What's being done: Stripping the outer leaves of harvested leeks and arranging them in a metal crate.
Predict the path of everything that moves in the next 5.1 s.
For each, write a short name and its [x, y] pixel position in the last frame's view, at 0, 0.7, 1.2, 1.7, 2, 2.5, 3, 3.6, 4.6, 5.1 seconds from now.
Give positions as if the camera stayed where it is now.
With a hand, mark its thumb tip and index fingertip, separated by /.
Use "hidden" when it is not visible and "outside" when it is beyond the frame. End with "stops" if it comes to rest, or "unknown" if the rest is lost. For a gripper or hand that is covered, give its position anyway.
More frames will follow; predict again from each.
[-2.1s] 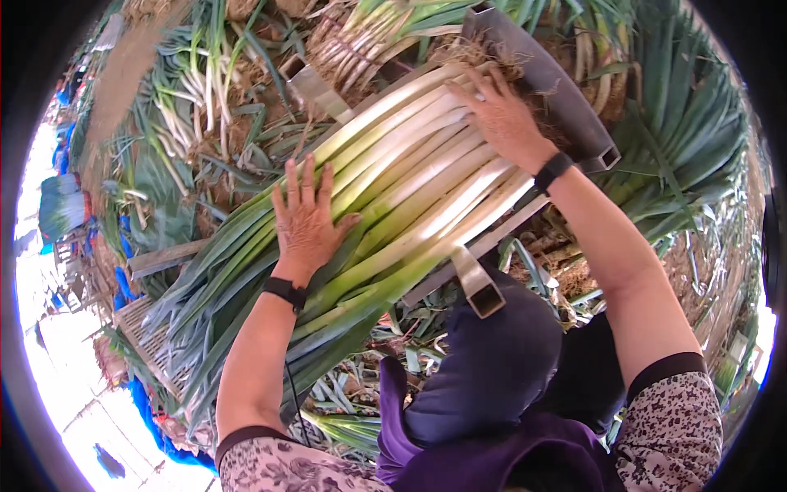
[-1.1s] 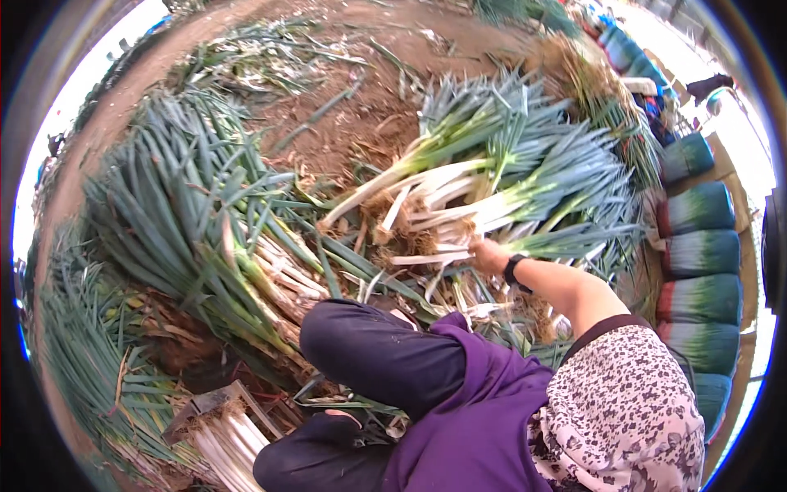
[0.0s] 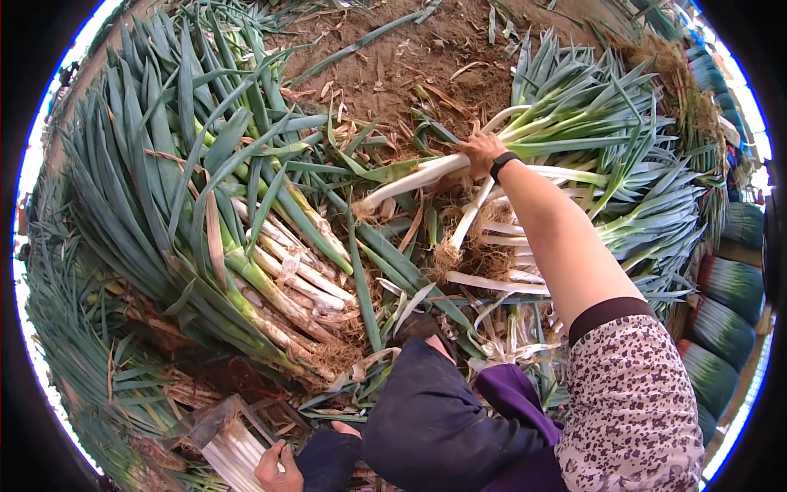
bunch of white-stemmed leeks: [489, 148] [552, 102] [470, 387] [420, 328] [560, 352] [547, 330] [599, 338] [527, 390] hidden outside
left hand: [286, 448]/[283, 441] [350, 436]/[336, 406] [670, 451]/[687, 412] outside/[570, 489] outside/[594, 488] [432, 370]/[476, 349] [529, 390]/[569, 379] [496, 484]/[493, 454] unknown
right hand: [472, 175]/[463, 151] [551, 143]/[542, 99] unknown

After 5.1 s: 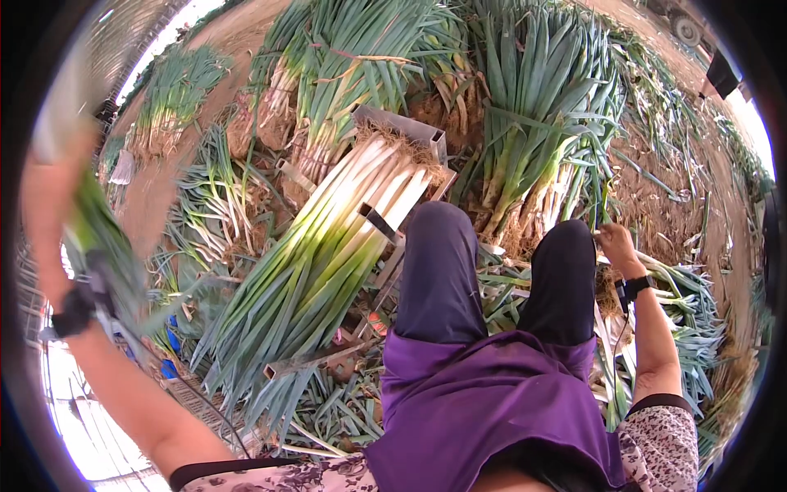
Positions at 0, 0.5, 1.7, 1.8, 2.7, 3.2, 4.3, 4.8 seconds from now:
bunch of white-stemmed leeks: [312, 177] [335, 239] [338, 246] [340, 240] hidden hidden hidden hidden
bunch of white-stemmed leeks: hidden hidden hidden hidden [650, 367] [642, 369] [628, 370] [642, 375]
right hand: [601, 237]/[605, 232] [522, 179]/[523, 171] [422, 207]/[413, 179] [464, 213]/[465, 183] [639, 335]/[647, 323] [626, 358]/[628, 350] [608, 358]/[615, 347] [615, 362]/[629, 347]

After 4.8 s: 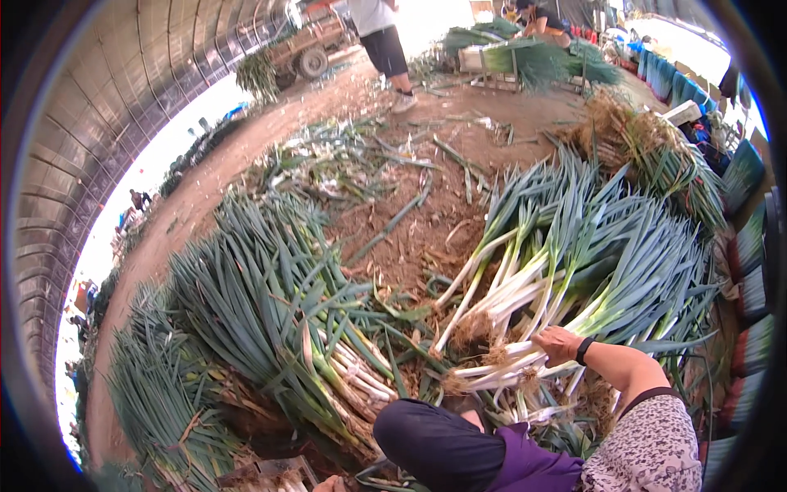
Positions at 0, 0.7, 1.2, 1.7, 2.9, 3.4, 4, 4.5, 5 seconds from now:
bunch of white-stemmed leeks: [572, 335] [393, 395] [368, 434] [459, 427] [445, 423] [346, 472] hidden hidden outside
left hand: [338, 481]/[337, 478] [489, 381]/[462, 330] [379, 425]/[417, 400] [422, 430]/[451, 404] [436, 408]/[454, 391] [344, 445]/[350, 422] unknown
right hand: [546, 362]/[537, 341] [243, 317]/[258, 336] [329, 427]/[358, 404] [433, 419]/[455, 413] [421, 389]/[408, 379] [358, 468]/[351, 418] [513, 328]/[520, 321] [357, 412]/[351, 403] [305, 480]/[301, 472]

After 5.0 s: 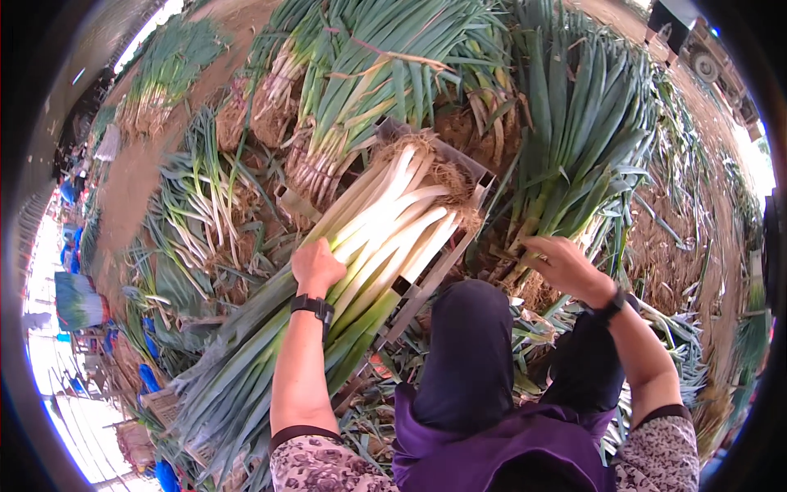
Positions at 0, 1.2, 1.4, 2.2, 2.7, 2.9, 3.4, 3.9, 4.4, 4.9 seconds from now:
bunch of white-stemmed leeks: [334, 250] [317, 285] [321, 292] [322, 273] stops
single thick leek: hidden [333, 295] [334, 305] [333, 303] [342, 336] [338, 344] [325, 336] [328, 322] [345, 332] [350, 330]
pale strip of outer leek leaf: hidden hidden hidden hidden [477, 218] [519, 193] hidden hidden hidden hidden
left hand: [332, 261]/[324, 253] [304, 317]/[293, 304] [314, 330]/[294, 313] [319, 328]/[304, 310] [322, 350]/[310, 332] [310, 370]/[298, 352] [314, 355]/[301, 337] [318, 354]/[299, 327] [318, 374]/[296, 347] [330, 362]/[318, 336]
right hand: [527, 261]/[527, 248] [427, 200]/[421, 186] [437, 199]/[433, 185] [385, 283]/[384, 271] [479, 148]/[471, 148] [575, 124]/[572, 117] [544, 182]/[550, 131] [445, 207]/[431, 202] [447, 223]/[439, 219] [449, 227]/[437, 218]

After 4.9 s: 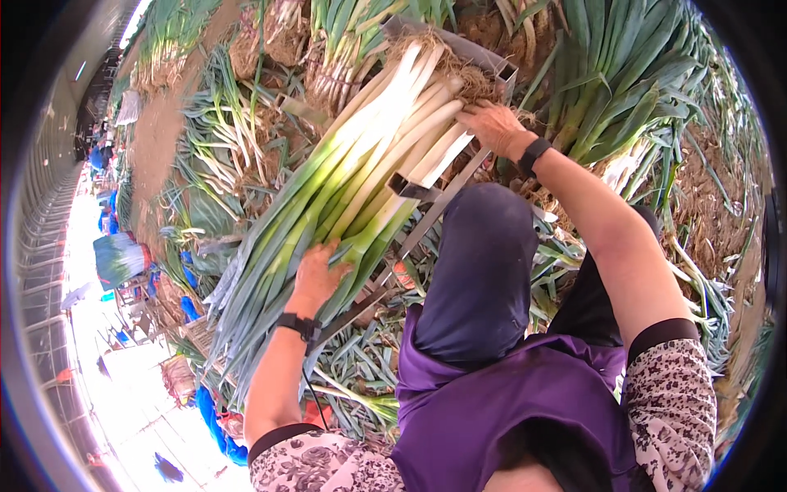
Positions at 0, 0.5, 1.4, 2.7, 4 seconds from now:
single thick leek: [366, 234] [373, 223] [378, 215] [388, 205] [390, 207]
left hand: [347, 268]/[336, 241] [351, 246]/[333, 227] [360, 216]/[346, 209] [381, 211]/[367, 213] [308, 233]/[281, 215]
right hand: [478, 126]/[465, 117] [480, 133]/[469, 121] [460, 136]/[449, 125] [468, 113]/[464, 112] [409, 123]/[397, 98]

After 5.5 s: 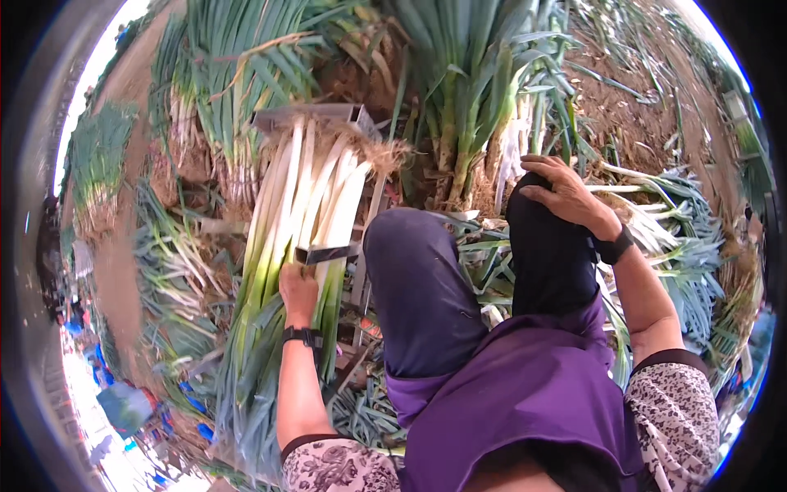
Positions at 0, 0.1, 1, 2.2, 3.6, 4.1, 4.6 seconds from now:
small bunch of slender leeks: hidden hidden [651, 273] [651, 273] [651, 273] [665, 257] [665, 256]
left hand: [309, 269]/[304, 268] [312, 265]/[308, 265] [629, 178]/[619, 150] [496, 134]/[504, 134] [503, 167]/[497, 175] [522, 194]/[512, 193] [542, 198]/[527, 196]
right hand: [530, 192]/[527, 166] [539, 196]/[538, 165] [616, 285]/[613, 280] [701, 303]/[697, 298] [606, 273]/[611, 264] [651, 247]/[651, 256] [624, 225]/[628, 233]

